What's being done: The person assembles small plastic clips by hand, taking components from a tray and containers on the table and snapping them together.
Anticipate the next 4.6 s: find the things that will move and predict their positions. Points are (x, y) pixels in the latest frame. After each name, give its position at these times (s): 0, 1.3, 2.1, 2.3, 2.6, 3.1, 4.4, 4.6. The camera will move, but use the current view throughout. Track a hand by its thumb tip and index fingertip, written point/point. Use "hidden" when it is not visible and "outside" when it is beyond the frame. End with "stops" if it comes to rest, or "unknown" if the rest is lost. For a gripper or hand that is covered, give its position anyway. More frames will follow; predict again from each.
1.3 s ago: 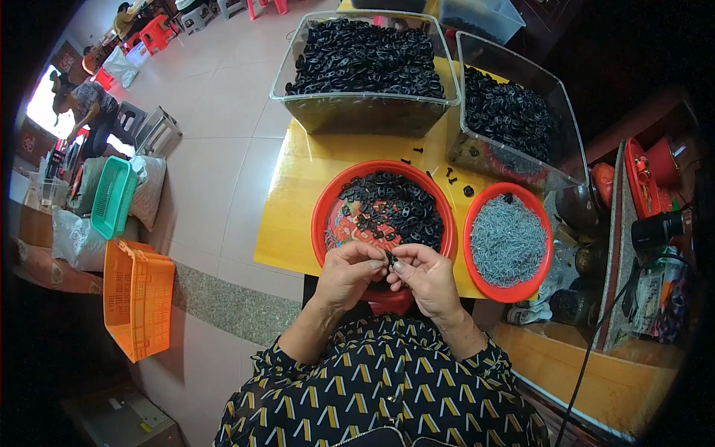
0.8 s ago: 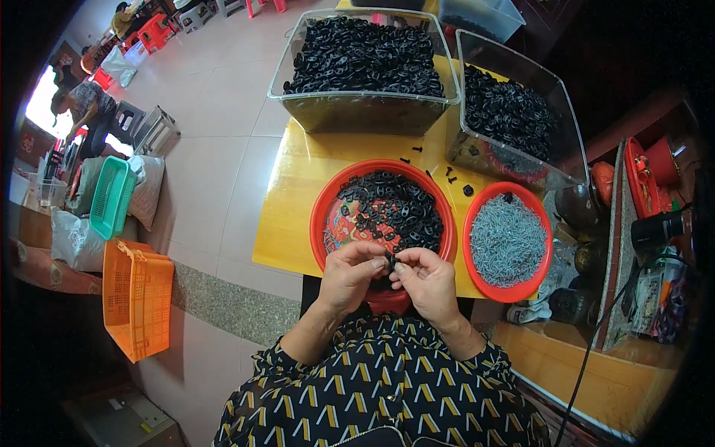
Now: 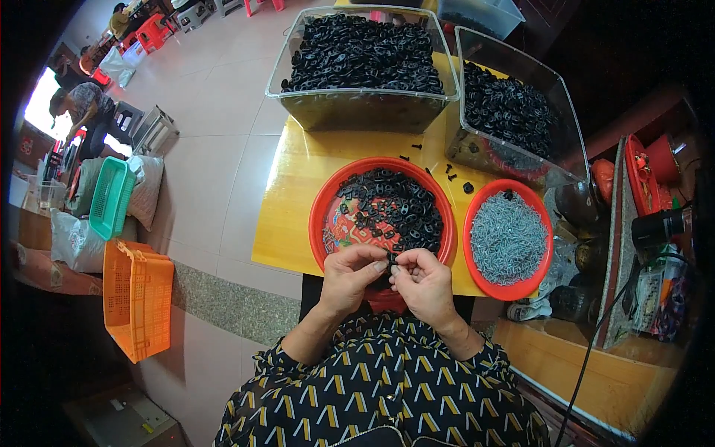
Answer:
small black plastic clip piece: (392, 258) (426, 255) (417, 257) (407, 257) (399, 263) (394, 260) stops
black plastic clip frame: hidden (409, 211) (402, 254) (395, 267) (383, 260) (377, 257) (386, 262) (385, 262)
left hand: (383, 265)/(383, 254) (410, 219)/(411, 204) (396, 260)/(396, 251) (392, 270)/(393, 262) (385, 264)/(386, 255) (372, 260)/(374, 246) (380, 274)/(385, 253) (380, 274)/(384, 252)
right hand: (395, 269)/(397, 263) (427, 256)/(426, 249) (426, 256)/(420, 251) (414, 255)/(410, 251) (407, 260)/(402, 256) (403, 262)/(400, 260) (398, 268)/(401, 265) (399, 268)/(402, 264)

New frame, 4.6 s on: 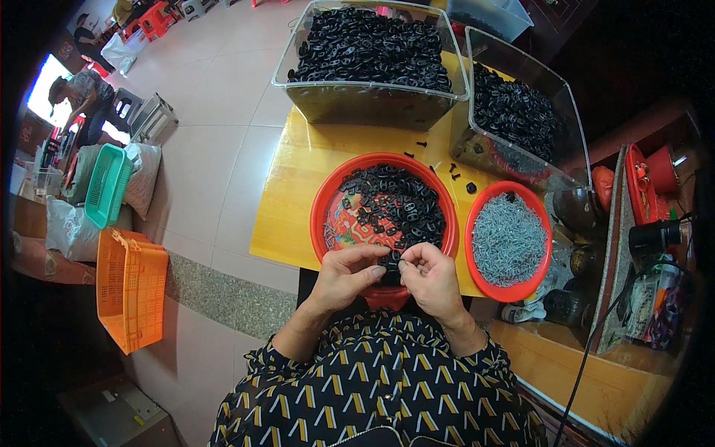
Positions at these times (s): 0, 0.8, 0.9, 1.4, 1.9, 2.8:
left hand: (381, 271)/(386, 249) (380, 270)/(387, 251) (380, 269)/(386, 251) (385, 275)/(389, 256) (387, 275)/(392, 256) (389, 274)/(398, 259)

